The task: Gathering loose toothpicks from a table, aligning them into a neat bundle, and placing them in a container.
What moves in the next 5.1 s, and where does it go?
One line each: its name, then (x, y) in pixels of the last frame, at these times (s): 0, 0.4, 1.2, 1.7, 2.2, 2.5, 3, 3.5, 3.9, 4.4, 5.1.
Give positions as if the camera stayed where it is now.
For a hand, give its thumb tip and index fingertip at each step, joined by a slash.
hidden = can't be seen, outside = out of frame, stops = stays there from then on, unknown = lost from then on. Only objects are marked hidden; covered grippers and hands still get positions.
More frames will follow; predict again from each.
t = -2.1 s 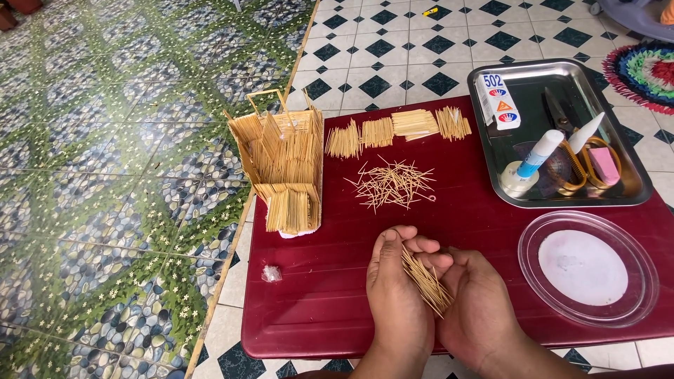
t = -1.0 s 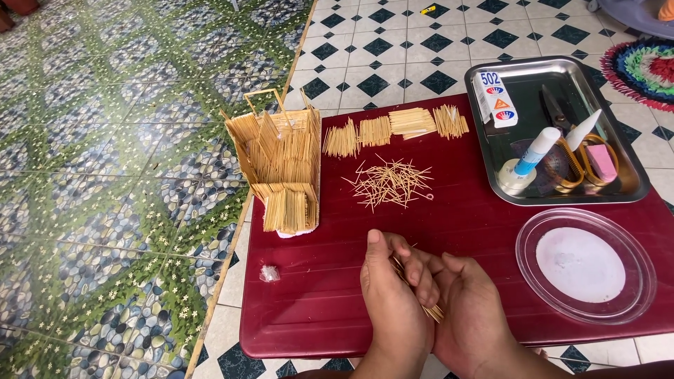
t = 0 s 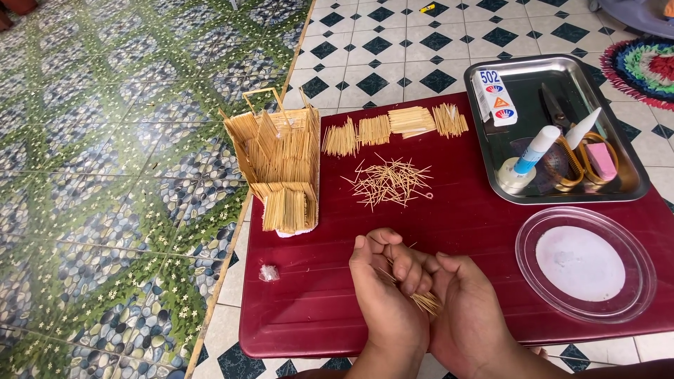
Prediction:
bundle of toothpicks: (416, 293) (420, 285) (401, 288) (429, 305) (426, 302) (421, 296) (417, 291) (401, 275) (394, 281) (392, 275) (389, 275)
left hand: (362, 241)/(399, 244) (372, 245)/(403, 234) (338, 227)/(365, 234) (400, 239)/(406, 244) (395, 244)/(396, 259) (394, 244)/(397, 254) (397, 244)/(401, 259) (401, 242)/(401, 287) (346, 227)/(365, 244) (338, 224)/(364, 246) (344, 226)/(370, 249)
right hand: (437, 258)/(420, 277) (441, 257)/(441, 277) (427, 272)/(404, 239) (447, 295)/(415, 240) (424, 307)/(398, 252) (426, 301)/(399, 246) (425, 301)/(399, 243) (423, 307)/(399, 244) (425, 283)/(423, 261) (400, 299)/(397, 274) (402, 304)/(390, 282)

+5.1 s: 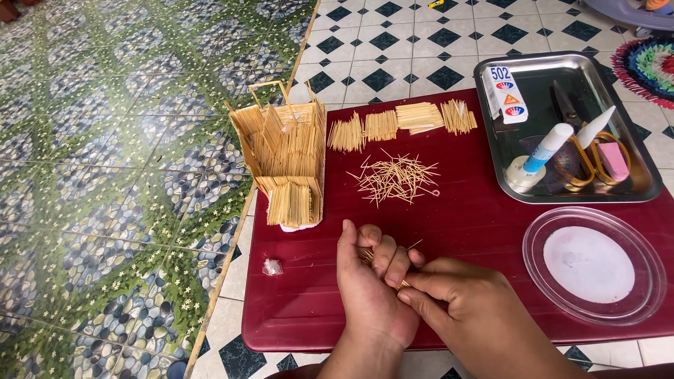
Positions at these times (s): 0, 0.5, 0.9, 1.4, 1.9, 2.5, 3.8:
left hand: (348, 221)/(373, 244) (354, 224)/(383, 246) (357, 222)/(392, 240) (342, 212)/(369, 233) (339, 214)/(380, 212) (346, 218)/(396, 213) (360, 218)/(401, 213)
right hand: (404, 300)/(393, 278) (404, 296)/(390, 280) (408, 294)/(398, 283) (404, 299)/(396, 267) (401, 299)/(397, 264) (403, 296)/(392, 272) (429, 314)/(413, 281)

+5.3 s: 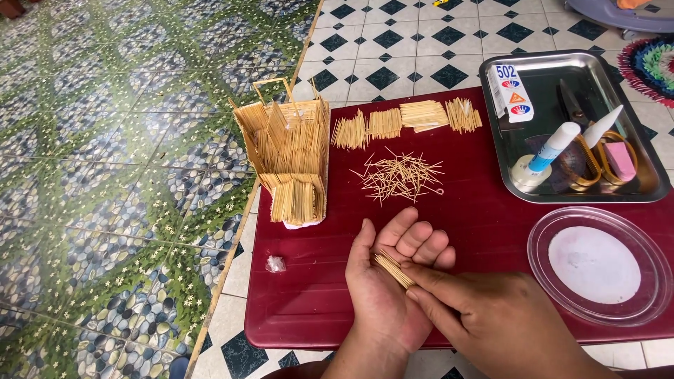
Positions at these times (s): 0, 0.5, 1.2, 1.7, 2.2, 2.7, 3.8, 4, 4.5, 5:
bundle of toothpicks: (394, 271) (394, 269) (394, 271) (398, 275) (402, 278) (408, 282) (378, 274) stops
short toothpick piece: hidden hidden hidden hidden hidden (421, 271) (457, 210) (452, 191) hidden hidden
left hand: (368, 222)/(415, 213) (365, 220)/(414, 212) (361, 216)/(391, 227) (362, 214)/(361, 259) (361, 214)/(364, 259) (362, 215)/(365, 262) (333, 213)/(338, 252) stops
right hand: (418, 302)/(399, 266) (422, 302)/(396, 262) (476, 273)/(444, 252) (514, 234)/(485, 226) (431, 288)/(423, 275) (432, 279)/(434, 284) (461, 220)/(464, 229) (464, 199)/(461, 207) (424, 173)/(422, 171) (427, 240)/(437, 247)

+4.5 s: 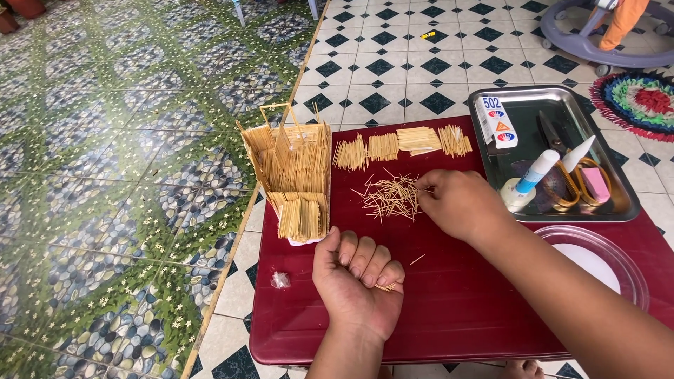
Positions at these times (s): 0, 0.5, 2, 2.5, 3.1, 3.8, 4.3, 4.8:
bundle of toothpicks: (381, 286) (384, 286) hidden hidden hidden hidden (436, 298) (438, 303)
left hand: (341, 229)/(345, 265) (341, 229)/(346, 264) (424, 232)/(428, 279) (432, 239)/(436, 287) (430, 239)/(434, 286) (427, 238)/(434, 285) stops
right hand: (423, 193)/(421, 192) (426, 257)/(435, 263) (438, 264)/(415, 264) (439, 263)/(428, 267) (440, 261)/(423, 264) (439, 262)/(424, 266) (439, 263)/(427, 270) (434, 270)/(437, 282)

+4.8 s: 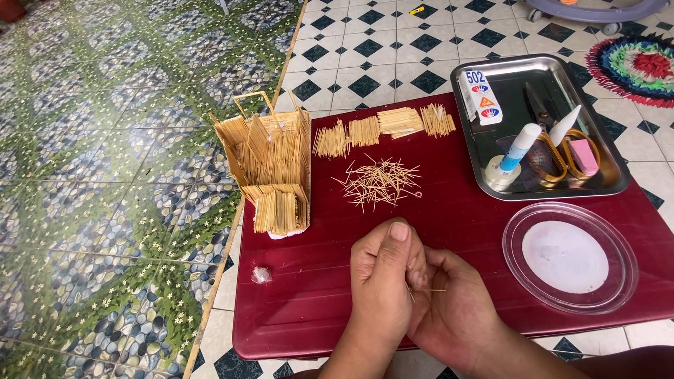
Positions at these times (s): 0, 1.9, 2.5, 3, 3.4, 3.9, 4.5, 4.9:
bundle of toothpicks: (412, 292) (439, 306) (424, 281) (428, 273) (444, 253) (450, 243) (443, 255) (444, 255)
left hand: (404, 224)/(413, 271) (439, 254)/(467, 276) (403, 237)/(435, 255) (351, 222)/(391, 234) (403, 140)/(418, 149) (460, 305)/(426, 202) (457, 300)/(442, 219) (455, 294)/(441, 240)

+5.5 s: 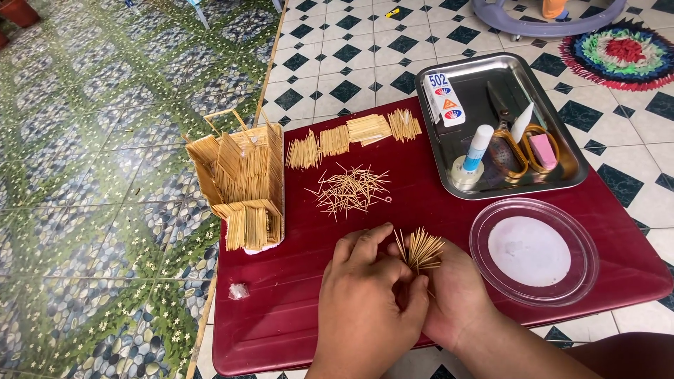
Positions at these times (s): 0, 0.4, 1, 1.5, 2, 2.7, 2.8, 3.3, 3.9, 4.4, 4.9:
bundle of toothpicks: (419, 252) (414, 256) (418, 254) (420, 248) (396, 292) (428, 287) (437, 283) (475, 247) (469, 254) (442, 278) (448, 268)
left hand: (421, 280)/(405, 289) (412, 278)/(403, 288) (422, 313)/(399, 259) (372, 239)/(400, 244) (373, 247)/(398, 248) (380, 261)/(416, 239) (377, 261)/(418, 237) (273, 185)/(308, 154) (278, 165)/(312, 136) (327, 186)/(327, 120) (328, 171)/(319, 120)
right hand: (407, 244)/(396, 251) (410, 247)/(403, 253) (415, 245)/(402, 245) (410, 234)/(404, 240) (384, 251)/(378, 269) (418, 225)/(418, 247) (430, 217)/(430, 237) (476, 181)/(479, 197) (466, 188)/(469, 204) (417, 207)/(419, 232) (425, 203)/(426, 225)

